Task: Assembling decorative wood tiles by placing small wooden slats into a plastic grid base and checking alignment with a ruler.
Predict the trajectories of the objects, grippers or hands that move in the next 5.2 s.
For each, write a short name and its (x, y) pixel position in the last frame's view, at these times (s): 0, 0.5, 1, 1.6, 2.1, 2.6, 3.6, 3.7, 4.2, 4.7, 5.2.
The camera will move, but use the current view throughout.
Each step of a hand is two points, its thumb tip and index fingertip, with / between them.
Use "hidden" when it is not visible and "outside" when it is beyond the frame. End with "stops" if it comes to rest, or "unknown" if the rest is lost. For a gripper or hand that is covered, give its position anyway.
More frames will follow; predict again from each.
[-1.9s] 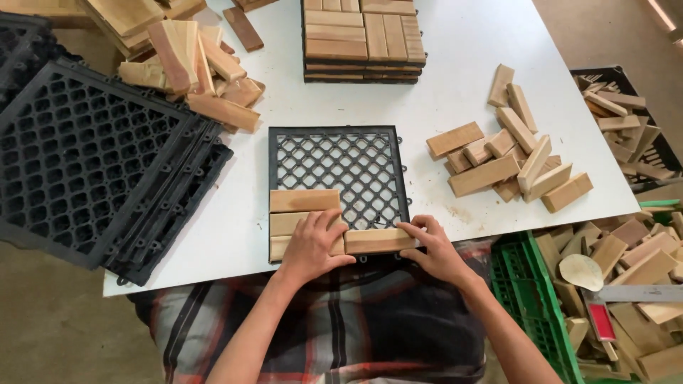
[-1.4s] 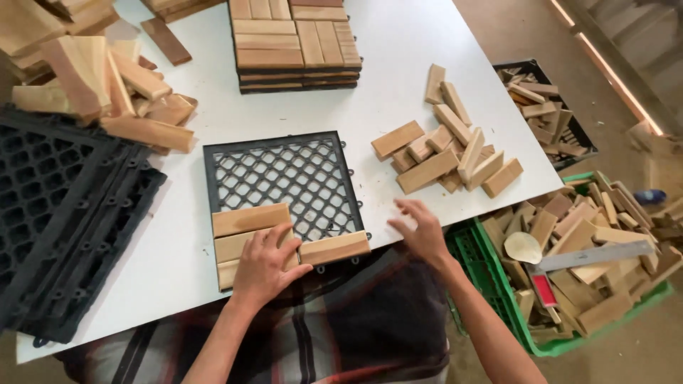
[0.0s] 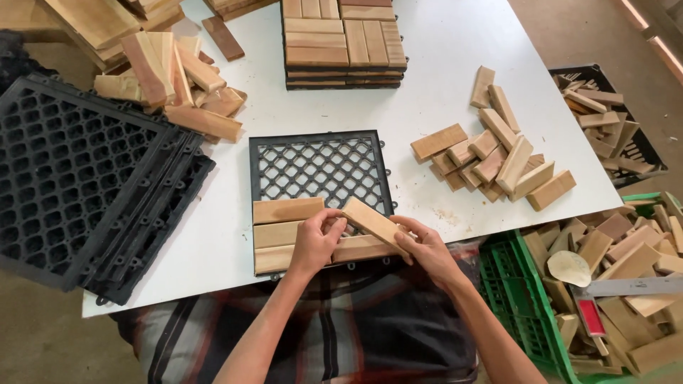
light wooden slat: (376, 223) (355, 218) (349, 226) (353, 230) (364, 232) stops
brown wooden slat: (446, 162) (446, 162) (446, 162) (446, 162) (450, 163) (454, 165) (421, 211) (425, 213) (442, 195) stops
tan wooden slat: (439, 142) (439, 142) (439, 142) (439, 142) (439, 142) (439, 142) (439, 142) (439, 142) (439, 142) (443, 134) (440, 178)
left hand: (345, 223)/(348, 219) (323, 216)/(318, 220) (323, 218)/(322, 213) (325, 219)/(323, 216) (325, 219)/(323, 218) (323, 220)/(323, 218) (322, 222)/(322, 217) (321, 223)/(323, 219) (320, 222)/(323, 216) (316, 220)/(318, 213) (366, 222)/(364, 209)
right hand: (396, 234)/(391, 218) (380, 224)/(376, 206) (357, 234)/(351, 212) (360, 232)/(358, 209) (449, 149)/(449, 145) (447, 177)/(442, 167) (462, 208)/(445, 202) (466, 210)/(450, 205) (470, 193)/(474, 185) (414, 151)/(421, 130) (486, 185)/(473, 179)

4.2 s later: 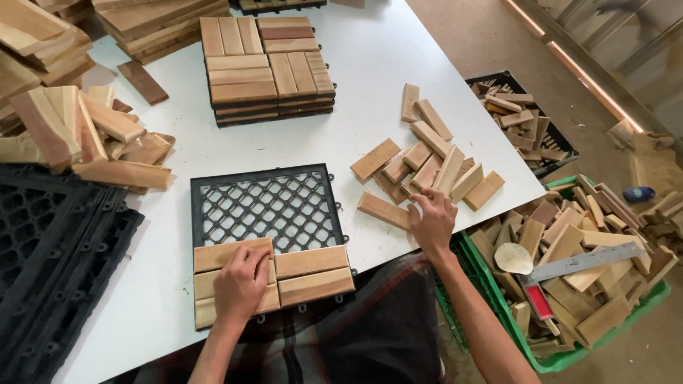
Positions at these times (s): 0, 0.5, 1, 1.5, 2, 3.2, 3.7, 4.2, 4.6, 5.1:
tan wooden slat: (375, 159) (377, 152) (379, 196) (338, 246) (304, 234) (295, 238) (299, 243) stops
reddish-brown wooden slat: (390, 187) (390, 187) (390, 187) (390, 187) (390, 187) (390, 187) (390, 187) (390, 187) (390, 187) (364, 166)
left hand: (266, 259)/(268, 252) (262, 257)/(264, 249) (311, 252)/(308, 239) (304, 241)/(310, 238) (264, 238)/(269, 232) (257, 241)/(260, 233) (257, 245)/(256, 237) stops
right hand: (410, 205)/(412, 197) (352, 172)/(356, 152) (420, 197)/(408, 193) (364, 244)/(370, 216) (392, 231)/(383, 214) (302, 251)/(306, 225) (260, 284)/(263, 242) (324, 249)/(321, 224) (391, 207)/(394, 191) (369, 173)/(366, 161)

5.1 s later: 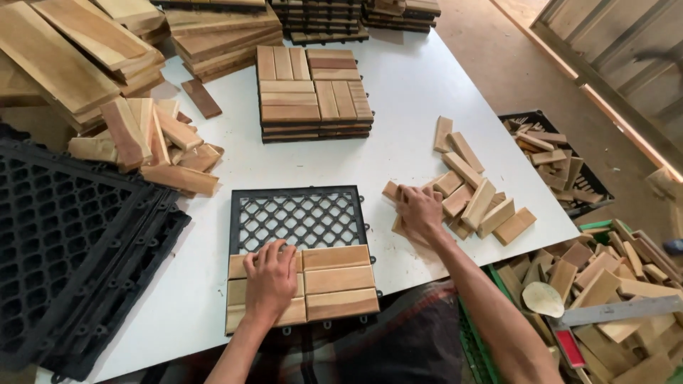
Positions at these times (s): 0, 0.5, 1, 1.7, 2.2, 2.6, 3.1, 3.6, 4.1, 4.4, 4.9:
reddish-brown wooden slat: (398, 194) (398, 220) (317, 261) (310, 259) (262, 240) (266, 245) (262, 249) (263, 246) (263, 246) (259, 251) (282, 220)
left hand: (293, 261)/(295, 250) (295, 260)/(296, 253) (295, 255)/(306, 250) (264, 268)/(269, 253) (224, 249)/(224, 235) (221, 258)/(229, 242) (214, 265)/(227, 260) (213, 274)/(227, 268) (210, 273)/(220, 270) stops
right hand: (401, 201)/(399, 190) (408, 208)/(394, 204) (325, 280)/(323, 261) (347, 265)/(344, 250) (283, 253)/(297, 237) (288, 256)/(298, 238) (280, 263)/(295, 238) (397, 234)/(406, 218) (307, 263)/(304, 229) (277, 259)/(280, 229) (293, 227)/(287, 232)

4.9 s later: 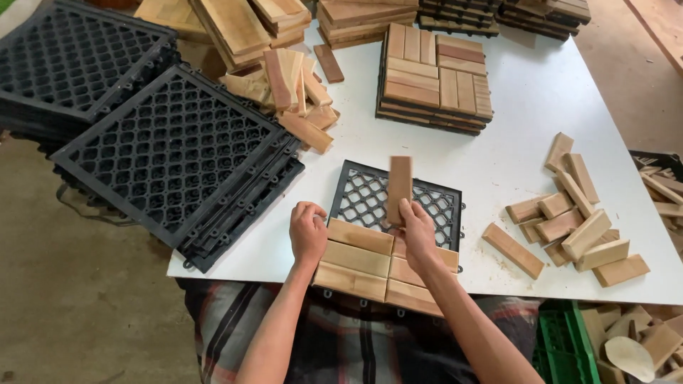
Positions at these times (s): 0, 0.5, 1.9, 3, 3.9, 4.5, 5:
reddish-brown wooden slat: (399, 190) (389, 196) (357, 213) stops
pale wooden slat: (556, 205) (556, 205) (556, 205) (556, 205) (541, 205) (503, 208) (431, 240)
left hand: (312, 216)/(323, 219) (317, 217)/(326, 220) (349, 216)/(352, 192) (394, 240)/(393, 210) (389, 241)/(389, 210) (393, 240)/(392, 210) (409, 245)/(407, 227)
right hand: (402, 200)/(393, 203) (396, 215)/(404, 193) (384, 269)/(396, 239) (506, 239)/(512, 229) (538, 208)/(551, 193) (554, 209)/(540, 199) (470, 236)/(467, 223)

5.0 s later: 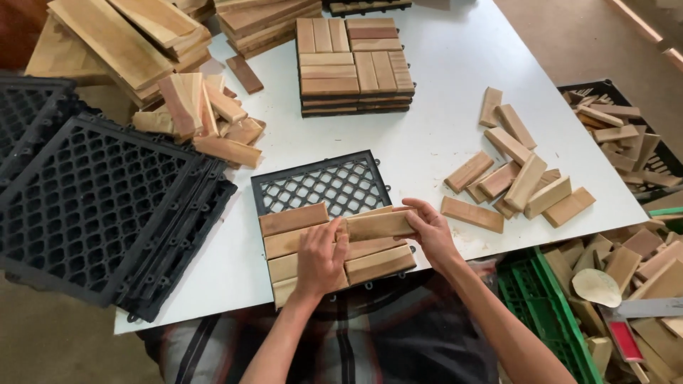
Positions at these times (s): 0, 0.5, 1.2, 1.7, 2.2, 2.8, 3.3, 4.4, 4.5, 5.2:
brown wooden slat: (472, 214) (472, 214) (472, 214) (472, 214) (472, 214) (472, 214) (460, 218) (387, 258) (388, 258) (380, 253)
pale wooden slat: (379, 225) (401, 238) (403, 252) (355, 247) (185, 102) stops
left hand: (348, 238)/(344, 220) (362, 230)/(362, 219) (373, 237)/(381, 234) (333, 259)/(345, 247) (213, 184)/(204, 175) (370, 249)/(367, 232) (379, 249)/(374, 226) (355, 240)/(366, 245) (344, 241)/(357, 247) (342, 235)/(358, 245)
right hand: (409, 213)/(405, 201) (420, 241)/(420, 229) (424, 260)/(419, 251) (359, 254)/(358, 272) (212, 164)/(224, 154) (452, 199)/(481, 179) (452, 224)/(477, 221) (405, 252)/(400, 247) (414, 248)/(404, 249) (417, 250)/(401, 251)

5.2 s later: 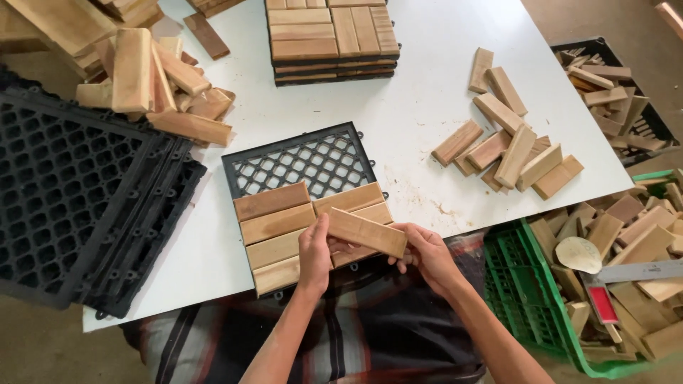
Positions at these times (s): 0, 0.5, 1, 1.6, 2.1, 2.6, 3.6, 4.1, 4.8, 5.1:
brown wooden slat: (366, 233) (341, 181) stops
brown wooden slat: (457, 142) (457, 142) (457, 142) (457, 142) (457, 142) (427, 143) (421, 166) (442, 160) stops
left hand: (325, 216)/(343, 225) (313, 188)/(308, 182) (313, 192)/(305, 176) (338, 205)/(309, 178) stops
right hand: (405, 227)/(388, 229) (365, 180)/(373, 165) (364, 183)/(370, 165) (355, 192)/(365, 168) (397, 169)/(406, 151) (417, 170)/(416, 152) (439, 179)/(444, 173) (455, 162)/(476, 150) (463, 156)/(487, 137) (445, 167)/(456, 156)

